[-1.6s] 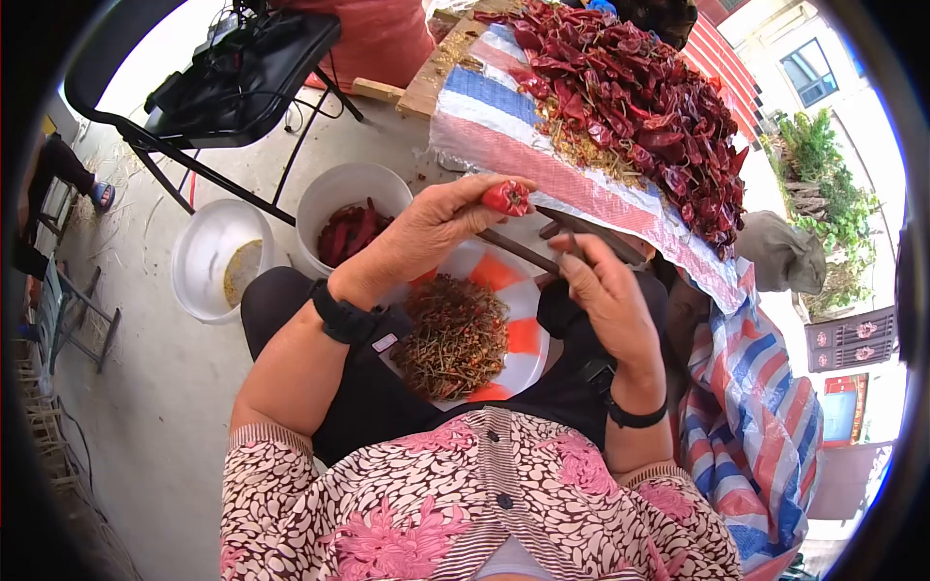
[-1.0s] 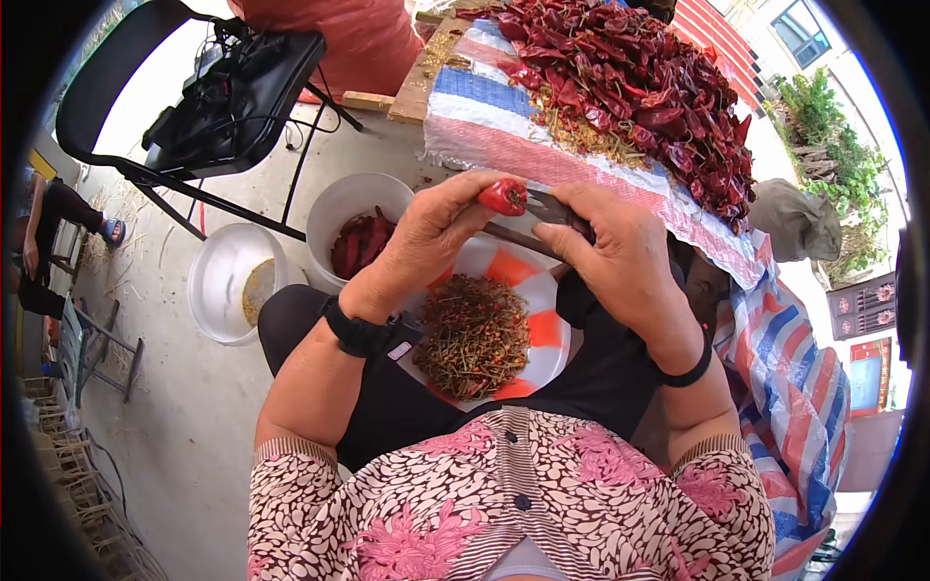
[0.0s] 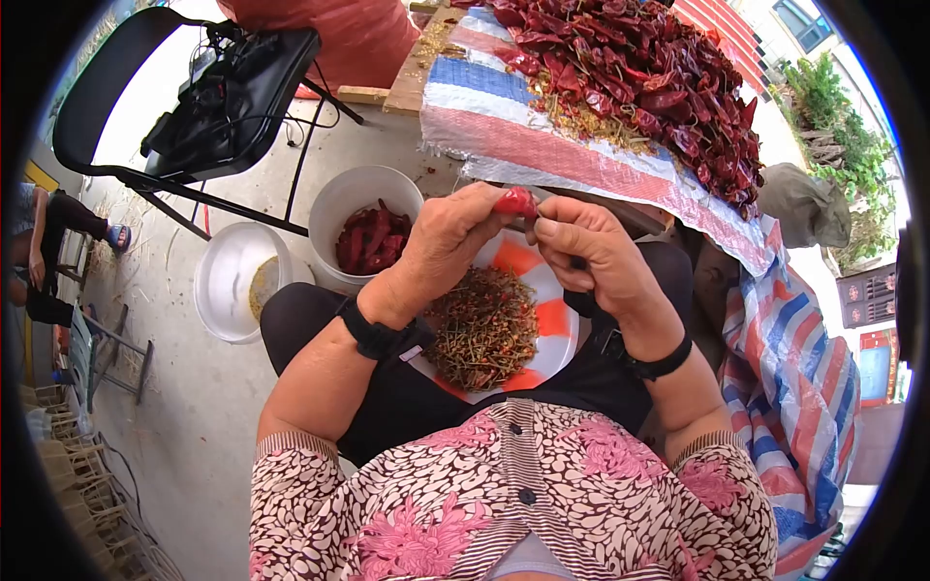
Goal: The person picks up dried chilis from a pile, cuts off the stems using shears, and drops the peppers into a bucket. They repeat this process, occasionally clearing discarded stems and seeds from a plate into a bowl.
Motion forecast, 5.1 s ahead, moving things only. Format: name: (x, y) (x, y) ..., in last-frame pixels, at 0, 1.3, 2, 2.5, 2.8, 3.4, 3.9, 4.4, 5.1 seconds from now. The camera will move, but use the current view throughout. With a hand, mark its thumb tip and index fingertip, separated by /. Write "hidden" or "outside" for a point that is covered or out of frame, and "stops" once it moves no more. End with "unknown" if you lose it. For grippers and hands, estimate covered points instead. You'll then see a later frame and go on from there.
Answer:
small metal shears: (543, 218) (540, 229) (552, 263) (529, 297) (521, 302) (531, 302) (578, 263) (481, 242) hidden
plump red dried chili: (513, 202) (516, 221) (510, 229) (401, 193) hidden hidden hidden hidden hidden
left hand: (508, 217)/(522, 201) (513, 231)/(522, 222) (505, 234)/(517, 221) (411, 192)/(416, 154) (501, 303)/(543, 251) (505, 305)/(525, 287) (485, 283)/(505, 262) (473, 290)/(484, 269) (479, 293)/(496, 271)
right hand: (544, 221)/(535, 239) (542, 240)/(528, 243) (558, 264)/(534, 271) (519, 314)/(531, 294) (519, 319)/(533, 298) (525, 319)/(537, 304) (562, 280)/(572, 258) (495, 257)/(497, 230) (318, 187)/(305, 162)

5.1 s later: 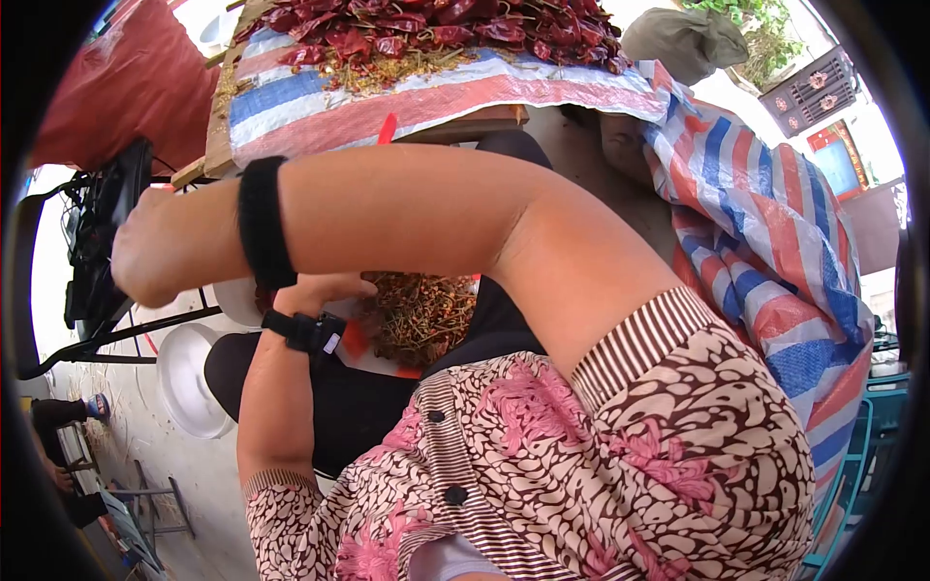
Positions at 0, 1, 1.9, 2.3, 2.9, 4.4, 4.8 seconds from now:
small metal shears: hidden (285, 492) (272, 530) hidden hidden (413, 30) (361, 83)
small wrinkled red chili: hidden hidden hidden hidden hidden (385, 60) (336, 156)
left hand: (365, 280)/(371, 252) (390, 329)/(391, 312) (360, 334)/(357, 307) (354, 307)/(362, 278) (362, 300)/(374, 283) (345, 178)/(325, 138) (323, 159)/(360, 150)
right hand: (162, 284)/(150, 269) (311, 531)/(302, 516) (296, 577)/(304, 557) outside (318, 580)/outside (385, 40)/(390, 37) (337, 109)/(338, 107)

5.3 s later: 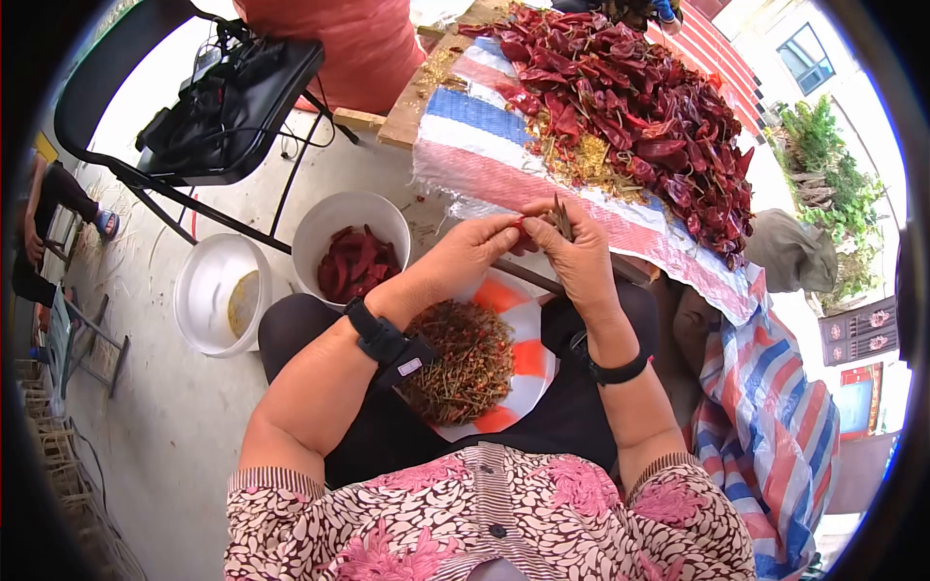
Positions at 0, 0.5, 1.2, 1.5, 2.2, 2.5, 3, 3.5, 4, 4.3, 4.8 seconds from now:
small metal shears: (561, 221) (541, 240) (572, 240) (579, 236) (534, 249) (531, 250) (524, 249) (513, 256) (532, 273) (539, 296) (515, 262)
small wrinkled red chili: (523, 237) (511, 242) (526, 246) (530, 249) (494, 220) (498, 236) (494, 238) (493, 252) (504, 254) (503, 258) (490, 258)
left hand: (519, 234)/(535, 225) (516, 243)/(526, 242) (529, 251)/(527, 250) (531, 251)/(531, 248) (494, 232)/(493, 215) (497, 246)/(495, 229) (493, 249)/(490, 230) (492, 261)/(492, 252) (499, 260)/(498, 256) (498, 259)/(498, 256) (491, 261)/(491, 260)
right hand: (532, 221)/(526, 212) (520, 234)/(524, 227) (553, 229)/(545, 238) (568, 222)/(560, 230) (530, 258)/(535, 239) (525, 259)/(531, 242) (519, 261)/(528, 243) (512, 268)/(521, 253) (530, 259)/(517, 274) (529, 261)/(516, 280) (513, 272)/(520, 259)

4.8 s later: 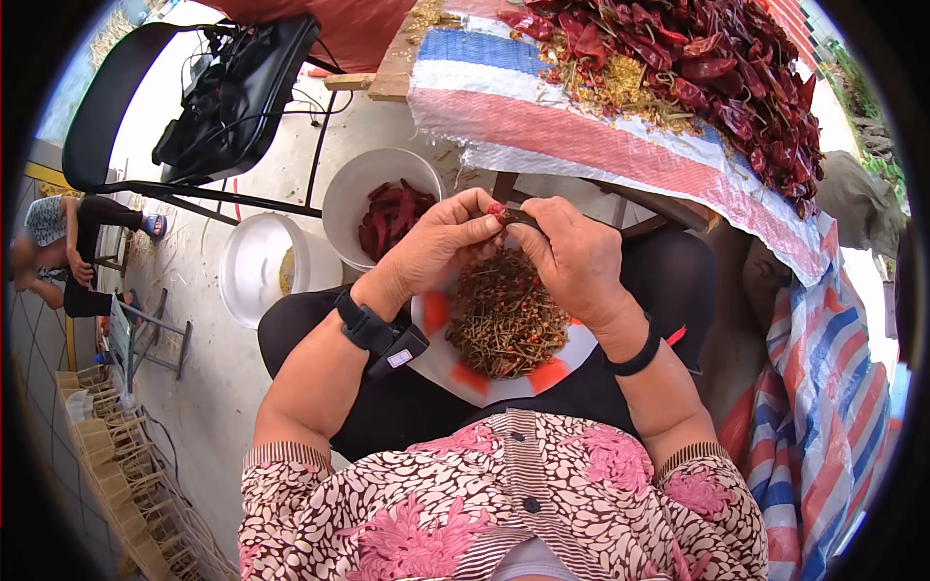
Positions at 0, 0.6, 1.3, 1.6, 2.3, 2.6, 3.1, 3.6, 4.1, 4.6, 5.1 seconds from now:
small metal shears: (522, 218) (533, 246) (541, 243) (545, 245) (564, 252) (558, 272) (548, 303) (537, 334) (585, 152) (574, 159) (561, 168)
small wrinkled red chili: (496, 214) (494, 243) (495, 244) (498, 266) (471, 288) (460, 280) (479, 276) (430, 285) hidden hidden hidden
slender red dried chili: hidden hidden hidden hidden hidden hidden hidden hidden hidden (591, 42) (484, 172)
left hand: (495, 218)/(498, 216) (486, 241)/(496, 231) (495, 252)/(498, 243) (496, 272)/(499, 264) (469, 294)/(471, 289) (457, 291)/(462, 281) (477, 288)/(482, 276) (419, 294)/(434, 284) (410, 256)/(419, 230) (465, 222)/(479, 201) (506, 197)/(503, 125)
right hand: (520, 230)/(529, 213) (539, 225)/(528, 253) (513, 250)/(522, 240) (520, 267)/(524, 263) (541, 286)/(537, 276) (504, 305)/(503, 290) (497, 281)/(503, 279) (504, 354)/(504, 344) (571, 152)/(579, 143) (590, 55)/(594, 39) (509, 149)/(505, 143)

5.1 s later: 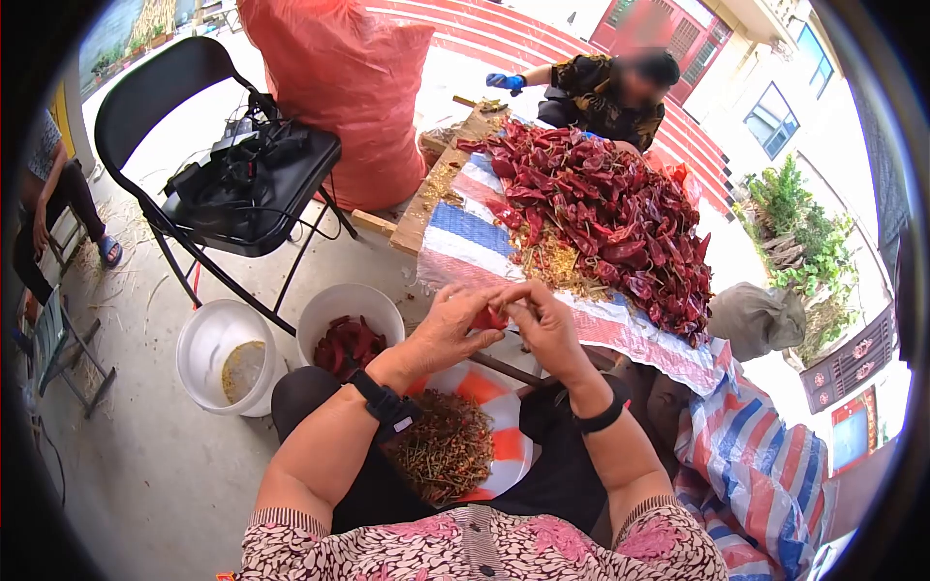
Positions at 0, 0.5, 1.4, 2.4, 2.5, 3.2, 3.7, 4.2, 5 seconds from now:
small metal shears: (530, 321) (525, 326) (535, 336) hidden hidden hidden hidden (485, 338) (469, 344)
slender red dried chili: (490, 318) (488, 332) (491, 328) (421, 339) (404, 339) hidden hidden hidden hidden
long red dried chili: hidden hidden hidden hidden hidden (512, 218) (481, 238) (465, 329) (449, 330)
left hand: (499, 335)/(504, 291) (496, 347)/(498, 327) (492, 335)/(498, 332) (415, 352)/(420, 341) (394, 346)/(397, 338) (407, 379)/(411, 363) (451, 302)/(440, 264) (467, 342)/(481, 320) (458, 339)/(459, 334)
right hand: (509, 306)/(508, 302) (496, 326)/(496, 321) (513, 321)/(512, 325) (504, 364)/(503, 367) (489, 383)/(491, 385) (522, 221)/(530, 206) (503, 248)/(504, 230) (475, 341)/(472, 305) (459, 330)/(463, 327)

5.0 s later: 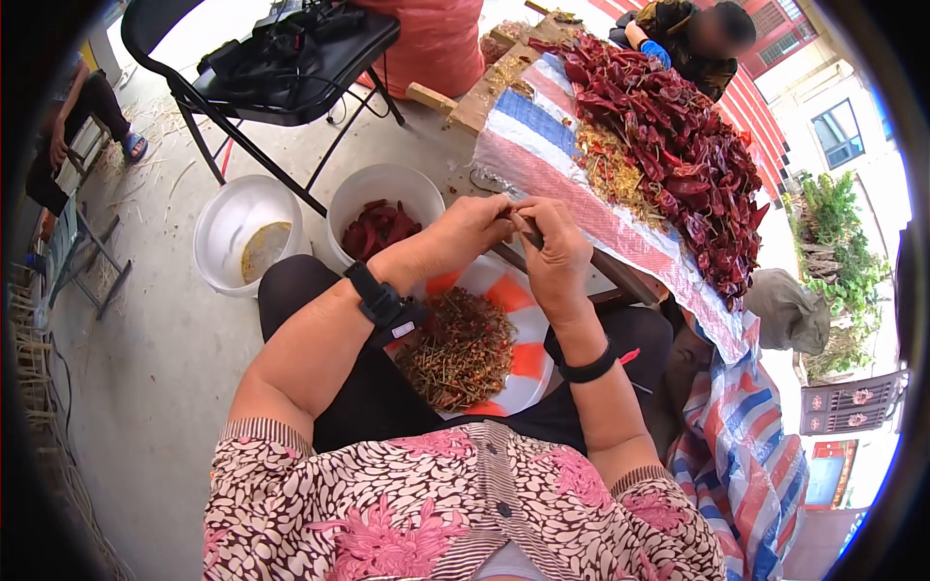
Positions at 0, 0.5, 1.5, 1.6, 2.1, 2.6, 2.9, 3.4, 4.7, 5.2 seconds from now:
small metal shears: (530, 232) (549, 259) hidden hidden hidden hidden hidden (492, 320) (568, 294) (577, 309)
long red dried chili: (509, 214) (524, 236) hidden hidden hidden hidden hidden hidden hidden hidden
dark red dried chili: hidden hidden (428, 321) (428, 321) hidden hidden hidden (483, 281) (524, 280) (535, 275)
left hand: (515, 226)/(516, 222) (528, 242)/(520, 242) (406, 225)/(417, 201) (409, 234)/(418, 212) (429, 285)/(435, 277) (438, 283)/(440, 275) (434, 281)/(433, 274) (487, 288)/(474, 273) (517, 291)/(533, 278) (548, 293)/(554, 283)
right hand: (521, 214)/(526, 212) (547, 221)/(541, 223) (457, 340)/(463, 337) (448, 339)/(451, 337) (429, 331)/(433, 337) (439, 323)/(442, 327) (442, 327)/(444, 325) (480, 301)/(487, 300) (545, 282)/(545, 281) (570, 285)/(558, 294)

